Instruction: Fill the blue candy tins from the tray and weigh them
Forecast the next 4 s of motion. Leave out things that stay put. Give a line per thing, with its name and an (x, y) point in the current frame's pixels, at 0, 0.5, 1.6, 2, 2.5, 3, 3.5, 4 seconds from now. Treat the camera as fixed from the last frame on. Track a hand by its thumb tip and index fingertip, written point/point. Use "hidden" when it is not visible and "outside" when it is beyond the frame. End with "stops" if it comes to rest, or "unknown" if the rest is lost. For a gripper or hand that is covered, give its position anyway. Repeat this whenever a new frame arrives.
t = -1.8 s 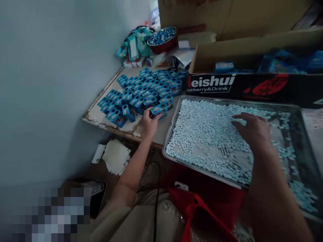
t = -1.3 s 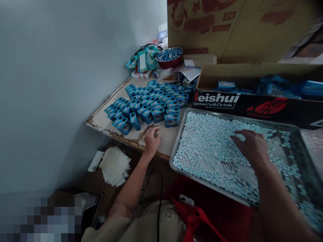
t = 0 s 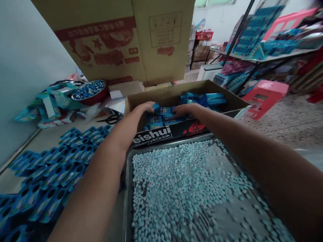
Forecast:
blue candy tin: (156, 109) (131, 124) (175, 201) (168, 208) (179, 219) (185, 215) outside (115, 219)
blue candy tin: (168, 112) (176, 105) (206, 231) (191, 235) (205, 227) (197, 209) outside (121, 237)
left hand: (155, 113)/(156, 107) (133, 123)/(127, 117) (163, 196)/(160, 197) (160, 199)/(157, 200) (173, 214)/(172, 211) (193, 236)/(167, 205) outside/(186, 234) (133, 239)/(117, 214)
right hand: (170, 120)/(172, 116) (180, 116)/(181, 113) (209, 210)/(216, 222) outside/(183, 227) outside (193, 229)/(205, 174) outside/(189, 221) (149, 175)/(147, 164)

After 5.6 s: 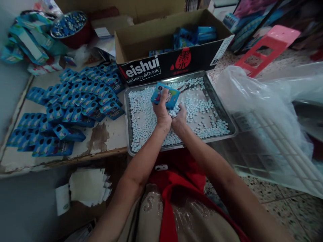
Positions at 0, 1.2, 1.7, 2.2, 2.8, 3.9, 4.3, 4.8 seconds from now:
blue candy tin: (167, 93) (151, 102) (153, 104) (147, 108) (141, 114) (147, 110) (144, 113) (141, 114)
blue candy tin: (165, 98) (153, 109) (155, 110) (149, 116) (143, 123) (148, 118) (145, 123) (142, 124)
left hand: (163, 89)/(160, 90) (161, 117)/(146, 101) (162, 118)/(148, 104) unknown

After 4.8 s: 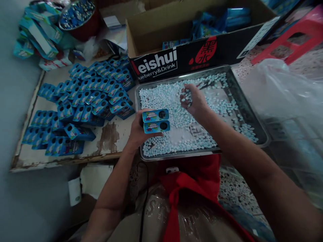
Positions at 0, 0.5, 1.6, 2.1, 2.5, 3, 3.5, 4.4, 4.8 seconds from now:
blue candy tin: (155, 116) (164, 110) (148, 95) (142, 98) (145, 102) (157, 110) (166, 108) (161, 103) (154, 109)
blue candy tin: (156, 127) (167, 119) (153, 104) (146, 107) (149, 111) (159, 120) (168, 117) (164, 111) (156, 120)
left hand: (163, 138)/(151, 112) (176, 127)/(157, 111) (161, 115)/(142, 98) (157, 117)/(137, 103) (160, 121)/(141, 104) (168, 129)/(151, 112) (177, 126)/(160, 110) (172, 118)/(153, 104) (164, 130)/(149, 109)
right hand: (180, 82)/(181, 93) (191, 82)/(180, 96) (163, 155)/(155, 154) (166, 135)/(163, 133) (175, 133)/(175, 109) (179, 91)/(179, 98) (189, 63)/(173, 79) (189, 73)/(178, 94) (179, 132)/(174, 110)

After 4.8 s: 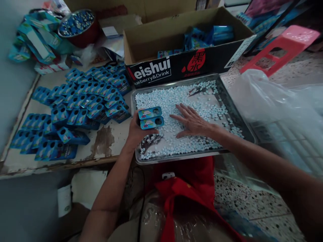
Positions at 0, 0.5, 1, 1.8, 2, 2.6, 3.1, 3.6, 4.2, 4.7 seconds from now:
blue candy tin: (150, 113) (152, 115) (159, 115) (144, 107) (136, 104) (136, 113) (161, 107) (161, 108) (106, 135) (91, 128)
blue candy tin: (152, 123) (152, 126) (160, 123) (147, 116) (141, 115) (140, 123) (163, 116) (162, 119) (118, 141) (101, 129)
left hand: (160, 133)/(146, 113) (158, 140)/(148, 114) (166, 131)/(151, 115) (155, 122)/(137, 107) (151, 124)/(130, 105) (151, 134)/(134, 111) (168, 125)/(154, 110) (168, 129)/(151, 112) (133, 136)/(114, 129) (113, 130)/(87, 130)
right hand: (175, 135)/(170, 114) (161, 117)/(162, 118) (178, 84)/(175, 103) (166, 114)/(168, 112) (152, 141)/(148, 125) (162, 102)/(167, 110) (177, 82)/(173, 97) (189, 85)/(193, 88) (187, 95)/(189, 94) unknown

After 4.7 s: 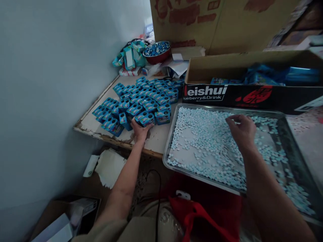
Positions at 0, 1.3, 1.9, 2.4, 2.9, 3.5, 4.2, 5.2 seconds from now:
blue candy tin: hidden (300, 62) (310, 44) (224, 106) (214, 120) (192, 115) (209, 135) (196, 135)
blue candy tin: hidden (296, 69) (298, 58) (232, 114) (206, 129) (215, 140) (219, 143) (196, 145)
left hand: (152, 125)/(136, 117) (218, 71)/(217, 69) (230, 74)/(232, 67) (226, 129)/(216, 96) (206, 142)/(195, 115) (184, 105)/(191, 109) unknown

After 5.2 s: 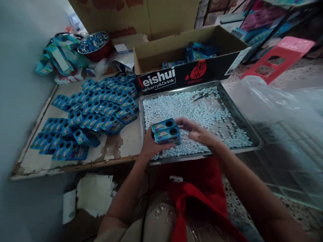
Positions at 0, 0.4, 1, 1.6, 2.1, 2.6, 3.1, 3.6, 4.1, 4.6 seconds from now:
blue candy tin: (164, 126) (119, 125) (147, 106) (163, 99) (152, 104) (164, 106) (171, 106) (171, 106) (143, 96) (148, 108)
blue candy tin: (167, 135) (126, 130) (151, 111) (168, 105) (157, 109) (168, 112) (174, 112) (174, 113) (148, 104) (153, 115)
left hand: (174, 146)/(160, 128) (132, 131)/(120, 124) (156, 108)/(144, 106) (174, 103)/(158, 101) (163, 116)/(147, 108) (171, 119)/(159, 107) (177, 120)/(165, 108) (177, 120)/(165, 107) (157, 111)/(140, 101) (156, 123)/(143, 112)
right hand: (182, 131)/(174, 122) (147, 111)/(143, 108) (195, 130)/(200, 108) (172, 143)/(169, 116) (168, 123)/(170, 123) (190, 81)/(188, 91) (194, 68)/(185, 79) (198, 65)/(182, 83) (157, 150)/(154, 125) (160, 116)/(161, 118)

